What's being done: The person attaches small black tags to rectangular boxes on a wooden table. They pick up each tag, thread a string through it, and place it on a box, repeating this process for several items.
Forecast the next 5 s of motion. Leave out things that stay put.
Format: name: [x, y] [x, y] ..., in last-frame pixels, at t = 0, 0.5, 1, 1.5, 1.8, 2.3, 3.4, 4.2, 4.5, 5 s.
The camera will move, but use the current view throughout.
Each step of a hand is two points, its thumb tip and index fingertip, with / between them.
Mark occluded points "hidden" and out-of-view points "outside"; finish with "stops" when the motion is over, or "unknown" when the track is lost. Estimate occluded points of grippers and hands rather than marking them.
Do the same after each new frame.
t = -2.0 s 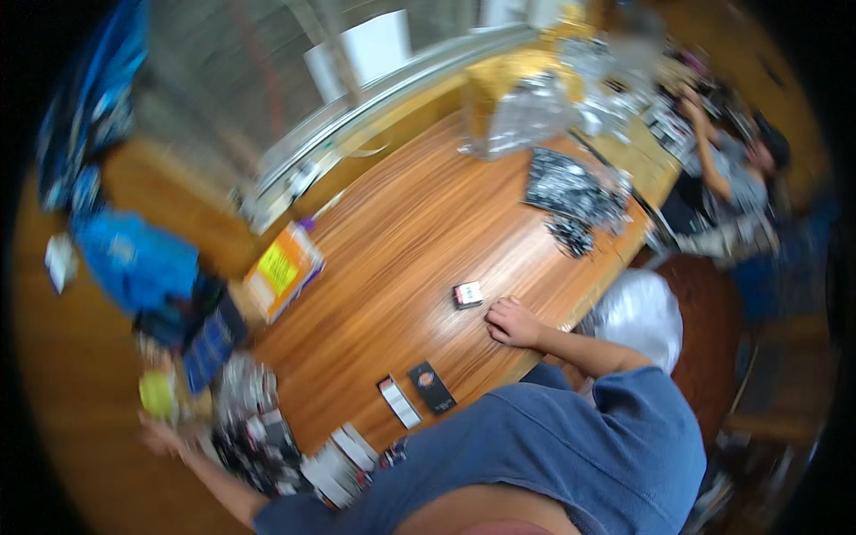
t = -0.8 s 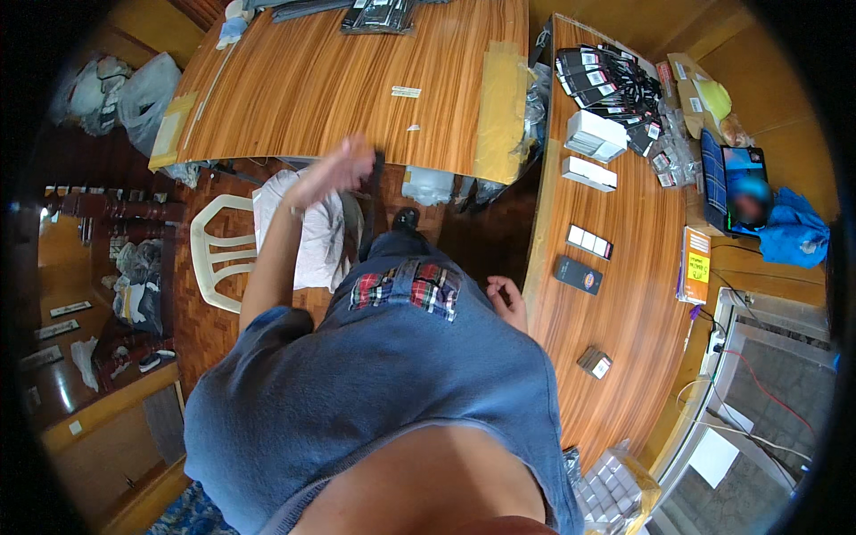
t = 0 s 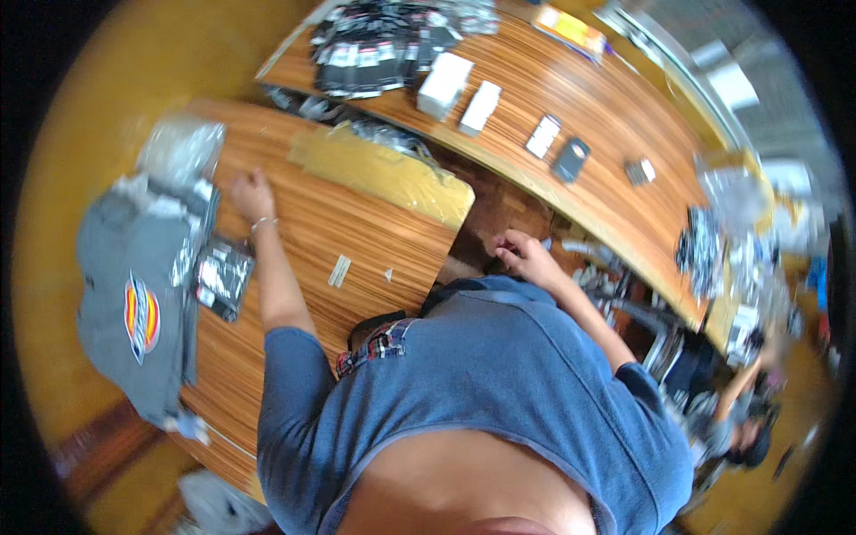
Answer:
bundle of black hang tags with strings: [368, 56] [368, 56] [368, 56] [362, 66] [363, 67] [370, 67] [283, 153] [324, 224] [276, 182] [247, 176]
left hand: [272, 169]/[257, 170] [469, 249]/[473, 221] [358, 200]/[347, 196] [346, 212]/[326, 211] [346, 210]/[326, 208] [345, 209]/[326, 207] [259, 228]/[274, 202] [275, 224]/[291, 210] [246, 224]/[257, 204] [293, 214]/[266, 224]
right hand: [501, 254]/[497, 243] [513, 233]/[510, 221] [458, 32]/[447, 35] [363, 22]/[381, 18] [362, 14]/[371, 15] [373, 10]/[378, 12] [228, 66]/[228, 67] [249, 184]/[245, 189] [205, 161]/[204, 164] [196, 126]/[190, 126]

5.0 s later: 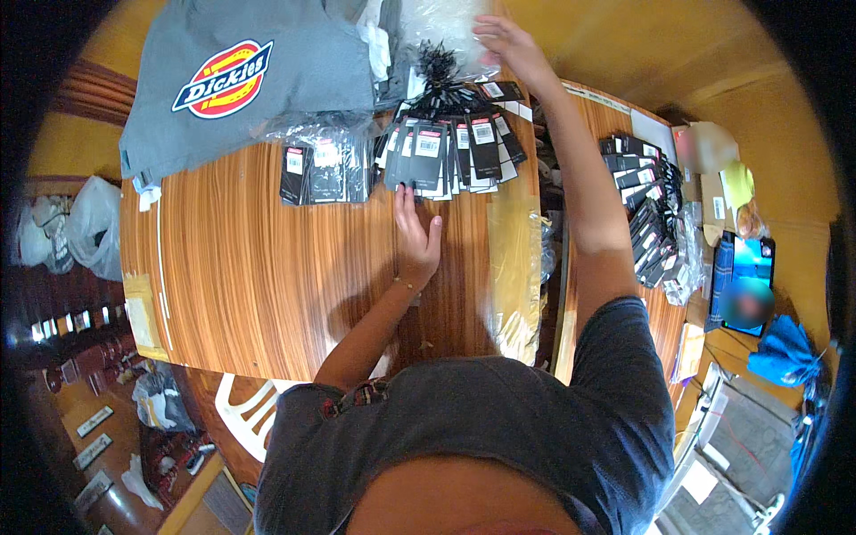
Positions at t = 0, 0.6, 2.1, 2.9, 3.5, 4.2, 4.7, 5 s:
bundle of black hang tags with strings: [655, 241] [643, 233] [522, 306] [341, 205] [348, 213] [321, 206] [325, 222] [331, 228]
left hand: [432, 215]/[405, 187] [424, 209]/[400, 185] [468, 264]/[493, 230] [318, 203]/[286, 186] [304, 148]/[316, 155] [287, 96]/[284, 92] [282, 180]/[255, 167] [302, 177]/[281, 176]
right hand: [483, 40]/[478, 28] [674, 194]/[676, 199] [609, 249]/[632, 224] [301, 137]/[292, 114] [351, 220]/[370, 171] [330, 247]/[358, 194] [361, 262]/[379, 209] [359, 264]/[373, 215]

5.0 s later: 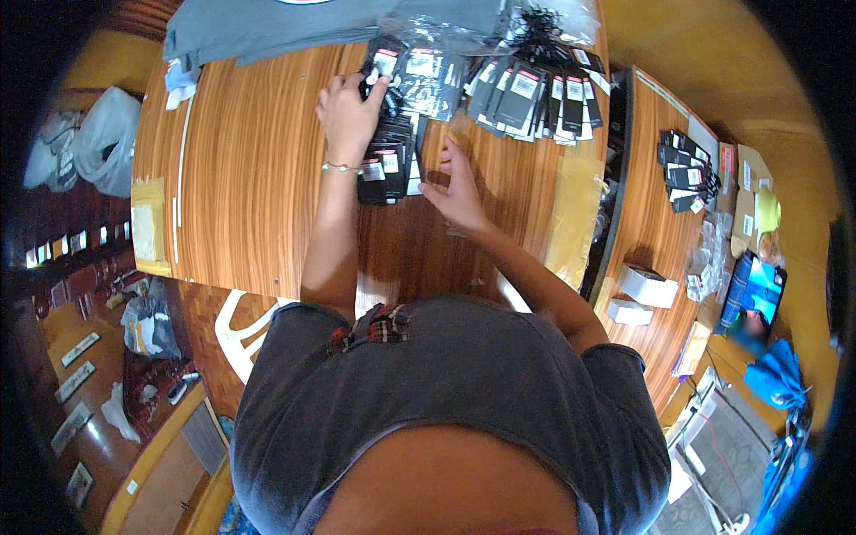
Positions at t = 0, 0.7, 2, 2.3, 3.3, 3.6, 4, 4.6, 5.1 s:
bundle of black hang tags with strings: [388, 147] [368, 131] [327, 70] stops
bundle of black hang tags with strings: [687, 170] [687, 170] [687, 170] [687, 170] [689, 179] [708, 180] [576, 181] [345, 265] [371, 181]
left hand: [388, 81]/[360, 77] [349, 17]/[355, 19] outside outside [614, 276]/[614, 277] [496, 248]/[504, 245] [402, 213]/[412, 205] [355, 238]/[347, 190] [379, 99]/[367, 102]
right hand: [421, 185]/[449, 139] [455, 190]/[462, 159] [449, 189]/[449, 160] [688, 165]/[686, 143] [720, 171]/[717, 167] [741, 169]/[744, 169] [663, 157]/[676, 147] [350, 218]/[349, 201] [378, 112]/[382, 103]

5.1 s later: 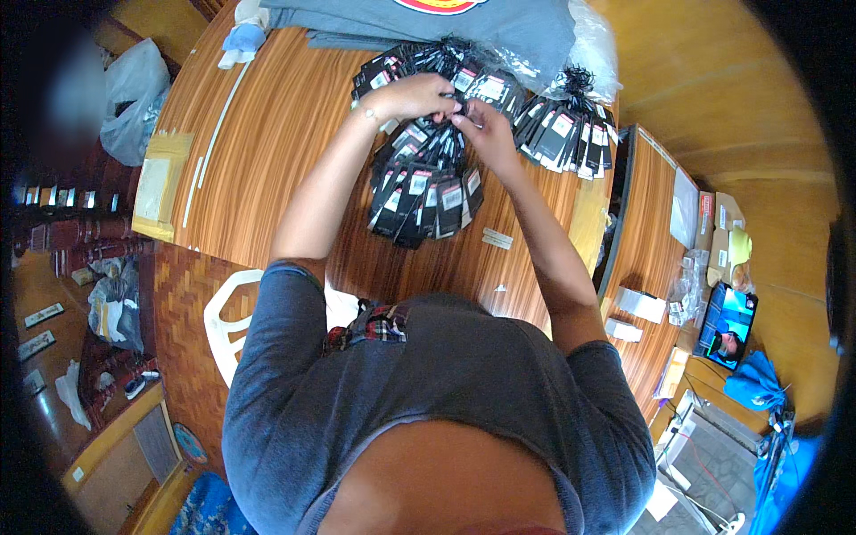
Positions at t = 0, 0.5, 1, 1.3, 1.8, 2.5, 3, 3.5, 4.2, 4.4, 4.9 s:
bundle of black hang tags with strings: [425, 181] [450, 140] [450, 143] [460, 143] [450, 142] [450, 134] [474, 146] stops
left hand: [460, 108]/[445, 109] [485, 45]/[488, 32] [397, 122]/[397, 113] [491, 85]/[473, 73] [494, 45]/[485, 46] [469, 23]/[474, 23] [433, 23]/outside outside outside outside [584, 472]/[584, 472]
right hand: [455, 119]/[458, 113] [464, 79]/[471, 77] [477, 63]/[482, 65] [477, 52]/[479, 46] [484, 96]/[482, 93] [496, 221]/[494, 214] [487, 289]/[486, 282] [510, 384]/[511, 374] [518, 451]/[520, 445] [532, 443]/[534, 437] [577, 444]/[582, 452]

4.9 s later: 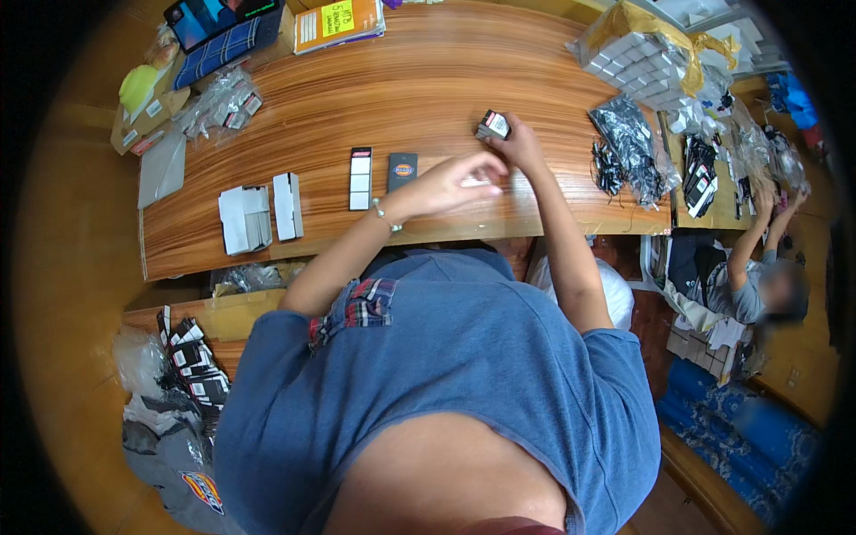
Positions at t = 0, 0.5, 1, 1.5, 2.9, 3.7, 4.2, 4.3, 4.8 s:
stack of small barcode tags: [492, 128] [449, 128] [444, 129] [468, 135] [323, 190] [451, 122] [466, 136] stops
left hand: [500, 196]/[507, 180] [440, 123]/[452, 115] [465, 136]/[446, 111] [471, 126]/[455, 117] [313, 199]/[323, 176] [448, 124]/[445, 108] [469, 134]/[466, 119] stops
right hand: [488, 138]/[503, 116] [463, 136]/[469, 114] [477, 132]/[479, 126] [486, 133]/[487, 134] [306, 119]/[308, 117] [457, 129]/[461, 100] [470, 145]/[474, 116] stops

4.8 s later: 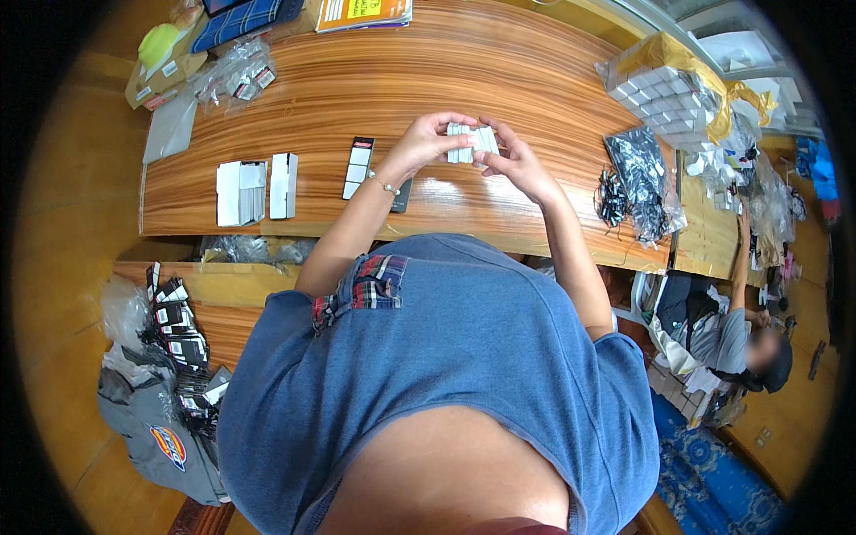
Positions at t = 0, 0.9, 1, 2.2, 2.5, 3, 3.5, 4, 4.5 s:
stack of small barcode tags: [471, 142] [483, 165] [470, 166] [461, 173] [457, 177] [460, 168] [473, 167] [472, 152] [463, 184]
stack of small barcode tags: hidden [439, 129] [389, 116] [317, 169] stops
left hand: [474, 139]/[477, 125] [454, 125]/[457, 111] [395, 110]/[397, 97] [464, 162]/[462, 144] [460, 163]/[452, 140] [433, 150]/[418, 126] [477, 166]/[489, 145] [479, 142]/[487, 135] [464, 152]/[478, 168]
right hand: [477, 154]/[480, 120] [480, 176]/[478, 136] [470, 181]/[464, 142] [463, 171]/[470, 158] [465, 171]/[464, 162] [460, 178]/[464, 151] [488, 161]/[474, 131] [481, 151]/[498, 128] [462, 204]/[481, 173]

